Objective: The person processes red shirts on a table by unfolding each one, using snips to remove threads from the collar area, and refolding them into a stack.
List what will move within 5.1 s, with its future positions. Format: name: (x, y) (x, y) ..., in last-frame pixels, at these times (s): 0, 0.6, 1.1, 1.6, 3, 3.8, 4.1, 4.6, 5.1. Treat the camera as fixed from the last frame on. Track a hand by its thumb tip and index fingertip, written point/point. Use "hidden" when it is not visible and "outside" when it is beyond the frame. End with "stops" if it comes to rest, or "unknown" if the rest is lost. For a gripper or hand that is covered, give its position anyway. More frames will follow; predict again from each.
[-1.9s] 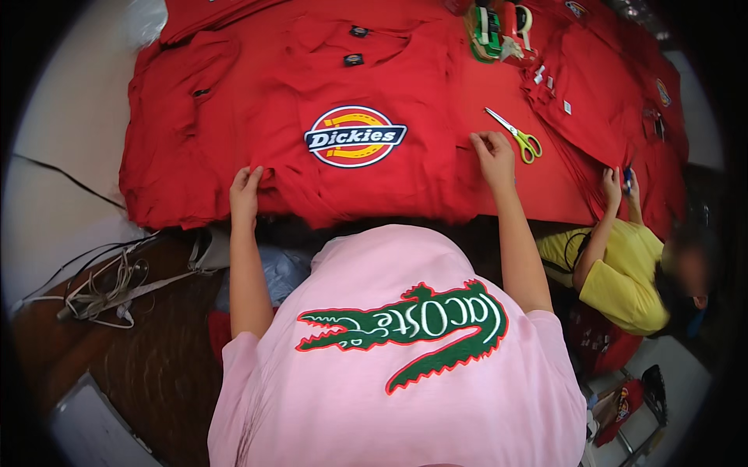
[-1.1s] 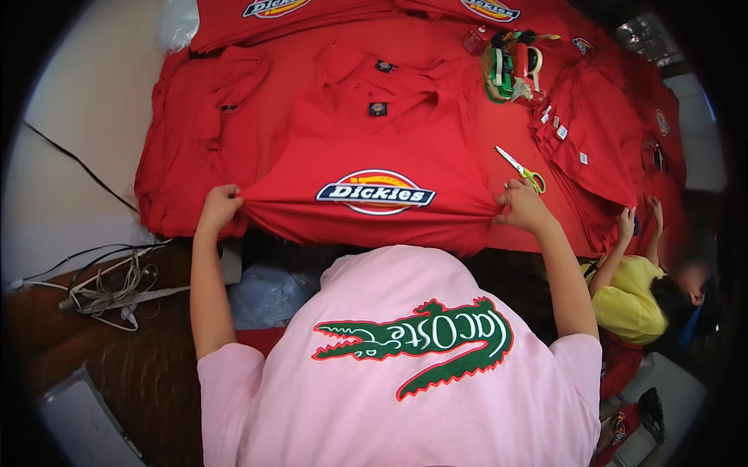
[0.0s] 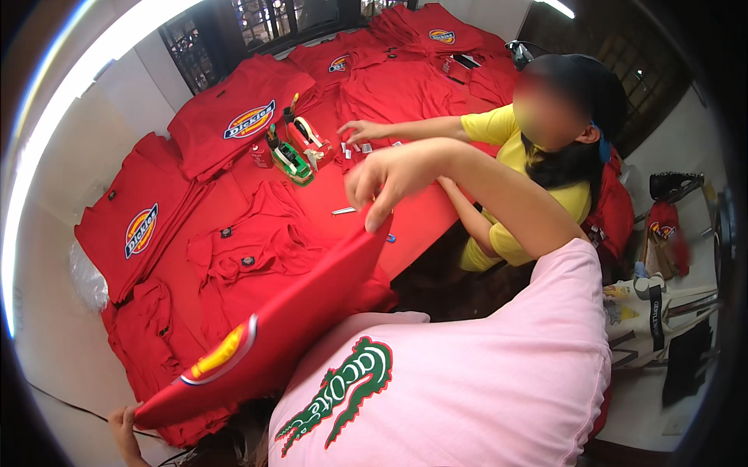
red tank top with Dickies logo: (257, 339) (147, 176) (273, 325) (278, 319) (267, 315) (274, 322) (280, 324) (270, 320) (274, 319)
left hand: (134, 410)/(134, 413) (35, 307)/(36, 296) (219, 403)/(221, 397) (202, 335)/(199, 332) (175, 303)/(191, 291) (190, 319)/(202, 319) (226, 377)/(227, 376) (220, 359)/(204, 352) (242, 310)/(217, 295)
right hand: (371, 230)/(383, 221) (281, 23)/(277, 14) (371, 270)/(366, 267) (289, 205)/(294, 206) (274, 209)/(273, 212) (305, 224)/(305, 222) (357, 270)/(364, 264) (328, 247)/(320, 230) (259, 251)/(259, 244)

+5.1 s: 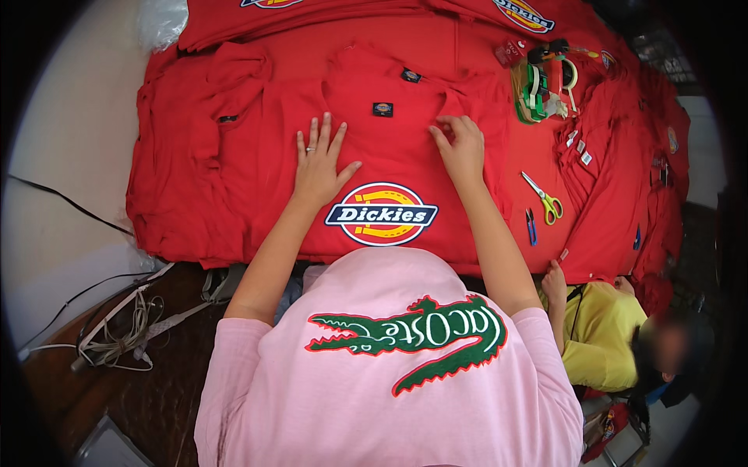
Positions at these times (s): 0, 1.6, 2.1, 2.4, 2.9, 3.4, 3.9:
red tank top with Dickies logo: (382, 198) (383, 202) (376, 198) (369, 224) hidden outside outside
left hand: (360, 162)/(347, 124) (176, 241)/(177, 237) (274, 248)/(269, 244) (192, 283)/(190, 236) unknown
right hand: (435, 130)/(441, 123) (491, 243)/(496, 240) (482, 271)/(488, 268) (581, 264)/(575, 218) unknown

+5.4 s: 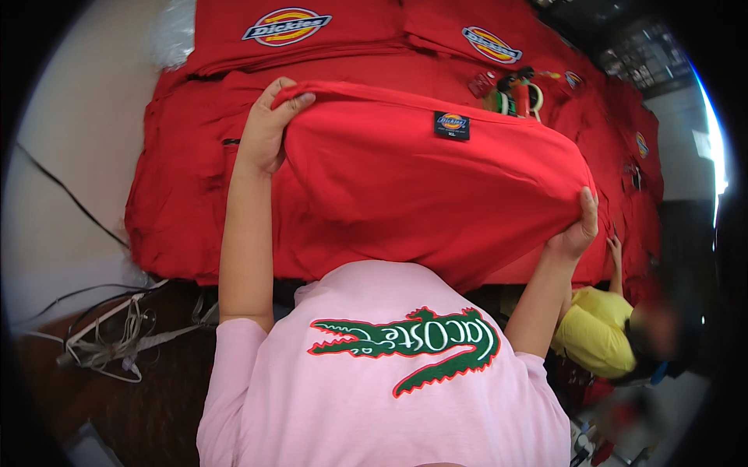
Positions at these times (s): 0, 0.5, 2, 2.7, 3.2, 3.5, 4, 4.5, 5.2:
red tank top, inside out: (421, 193) (399, 179) (387, 210) (382, 206) (397, 193) (400, 203) (386, 219) (377, 229) (377, 229)
left hand: (311, 96)/(307, 87) (344, 58)/(341, 51) (336, 243)/(345, 234) (339, 243)/(341, 229) (259, 172)/(257, 170) (362, 165)/(365, 164) (321, 180)/(330, 182) (272, 361)/(276, 365) (299, 326)/(303, 327)
right hand: (590, 194)/(584, 174) (526, 130)/(522, 128) (435, 121)/(434, 118) (431, 119)/(431, 114) (459, 152)/(477, 140) (479, 137)/(486, 133) (462, 215)/(460, 209) (471, 239)/(474, 226) (473, 239)/(476, 225)

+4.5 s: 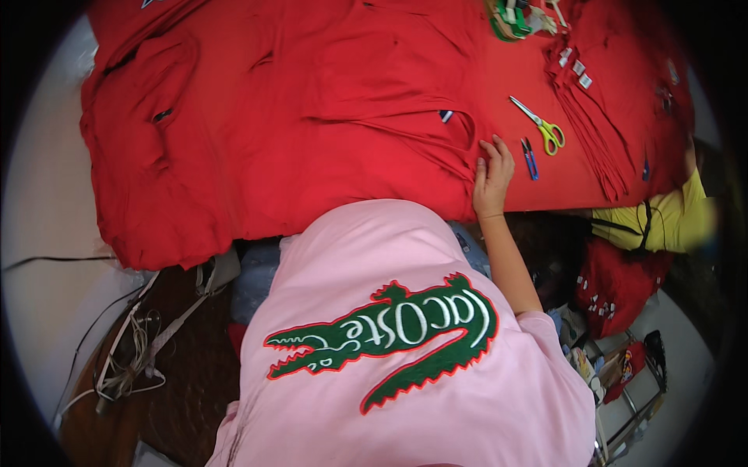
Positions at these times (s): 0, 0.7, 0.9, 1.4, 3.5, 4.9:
left hand: (283, 311)/(287, 313) (299, 272)/(305, 271) (302, 275)/(307, 274) (313, 276)/(318, 275) (333, 287)/(338, 290) (285, 186)/(288, 179)

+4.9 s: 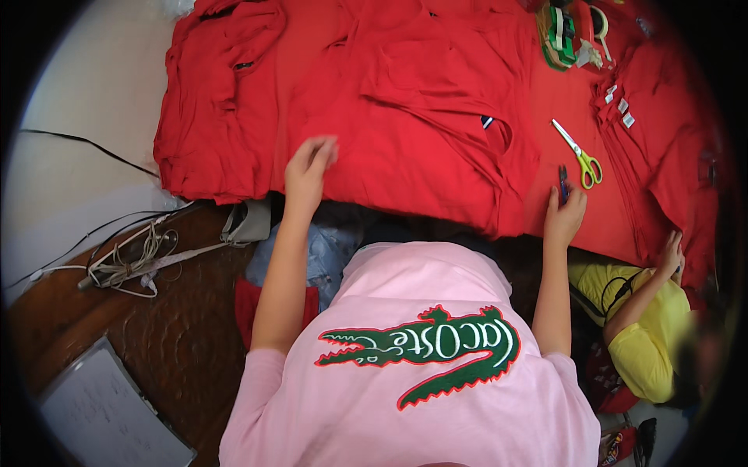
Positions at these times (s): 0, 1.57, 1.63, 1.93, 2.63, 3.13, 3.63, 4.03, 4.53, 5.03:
red tank top, inside out: (409, 158) (388, 127) (387, 127) (363, 109) (414, 159) (446, 99) (446, 109) (472, 103) (413, 112) (408, 114)
blue thread snips: (563, 186) (398, 74) (398, 75) (511, 62) (631, 246) (657, 54) (645, 148) (619, 212) (530, 225) (544, 181)
left hand: (328, 148)/(333, 145) (381, 74)/(382, 72) (379, 75)/(379, 73) (193, 109)/(209, 96) (238, 168)/(257, 159) (201, 7)/outside (378, 171)/(379, 152) (343, 133)/(347, 116) (267, 160)/(262, 153) (276, 165)/(268, 155)
right hand: (556, 188)/(568, 179) (403, 82)/(417, 81) (404, 80)/(420, 80) (499, 68)/(514, 74) (618, 234)/(621, 235) (638, 45)/(631, 39) (535, 207)/(544, 185) (612, 196)/(612, 190) (535, 225)/(539, 211) (535, 210)/(530, 189)

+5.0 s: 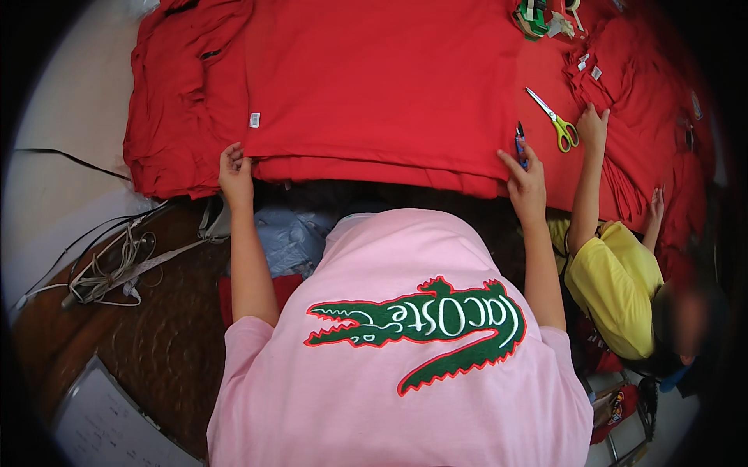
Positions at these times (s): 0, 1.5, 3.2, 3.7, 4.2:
red tank top, inside out: (380, 88) (365, 38) (433, 123) (410, 142) hidden
blue thread snips: (520, 145) hidden hidden (528, 164) (528, 164)
left hand: (248, 153)/(239, 144) (384, 74)/(383, 65) (436, 147)/(440, 124) (242, 137)/(263, 115) unknown
right hand: (513, 173)/(507, 152) (446, 67)/(449, 70) (687, 217)/outside (577, 137)/(575, 90) unknown

